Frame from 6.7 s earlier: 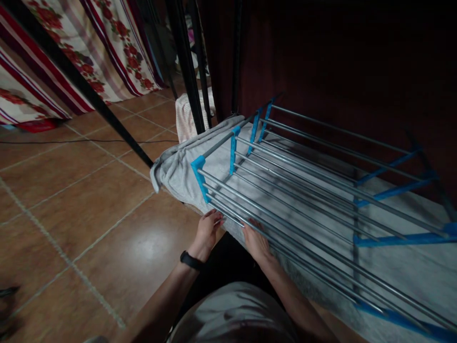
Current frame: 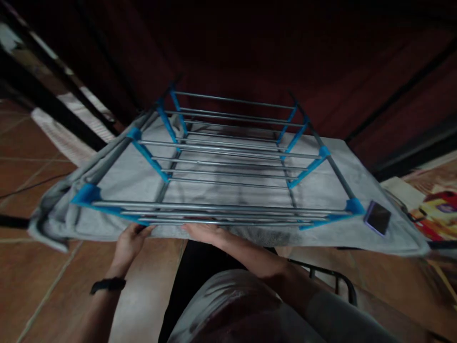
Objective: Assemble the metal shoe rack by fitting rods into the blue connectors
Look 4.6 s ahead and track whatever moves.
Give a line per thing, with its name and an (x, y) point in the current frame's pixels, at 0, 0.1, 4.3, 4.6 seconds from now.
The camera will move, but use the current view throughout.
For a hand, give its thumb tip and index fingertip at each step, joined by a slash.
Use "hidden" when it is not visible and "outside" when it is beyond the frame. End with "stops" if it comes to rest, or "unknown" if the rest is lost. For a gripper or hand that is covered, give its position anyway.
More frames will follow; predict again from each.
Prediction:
left hand: (155, 226)/(151, 229) (155, 226)/(151, 229) (147, 232)/(150, 225) (148, 232)/(149, 224)

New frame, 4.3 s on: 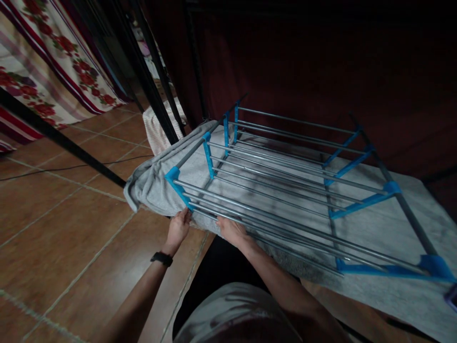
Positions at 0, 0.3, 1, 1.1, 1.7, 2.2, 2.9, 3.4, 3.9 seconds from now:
metal shoe rack with blue connectors: (275, 183) (275, 182) (271, 172) (272, 173) stops
left hand: (190, 214)/(192, 209) (191, 215)/(192, 208) (237, 239)/(247, 232) (258, 247)/(271, 243) (299, 268)/(314, 269) (329, 254)/(339, 252) (338, 261)/(345, 257) stops
right hand: (218, 223)/(218, 225) (219, 224)/(219, 223) (256, 255)/(251, 249) (281, 264)/(272, 261) (345, 280)/(346, 273) (359, 269)/(356, 259) (359, 271)/(354, 263) (356, 276)/(352, 264) (351, 277)/(352, 262)

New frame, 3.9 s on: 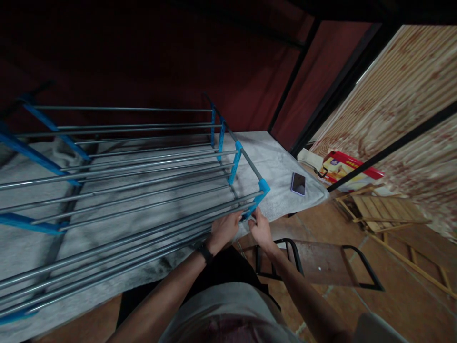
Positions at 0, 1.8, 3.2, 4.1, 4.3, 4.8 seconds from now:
metal shoe rack with blue connectors: (151, 183) (150, 180) (150, 180) (166, 186) (166, 183) (163, 186)
right hand: (250, 223)/(247, 212) (248, 219)/(246, 218) (247, 225)/(244, 220) (249, 225)/(249, 222) stops

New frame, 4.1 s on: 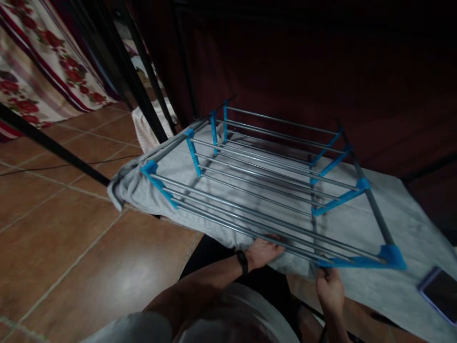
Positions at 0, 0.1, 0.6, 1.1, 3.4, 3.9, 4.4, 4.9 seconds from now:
metal shoe rack with blue connectors: (261, 179) (262, 178) (259, 178) (255, 175) (253, 169) stops
left hand: (276, 250)/(283, 247) (277, 250)/(283, 248) (278, 250)/(284, 247) (277, 251)/(289, 247) (296, 212)/(304, 212) (298, 210)/(306, 213) (309, 211)/(315, 212) (310, 212)/(315, 211)
right hand: (320, 270)/(319, 266) (320, 270)/(319, 268) (317, 267)/(318, 267) (316, 266)/(317, 262) (310, 221)/(314, 209) stops

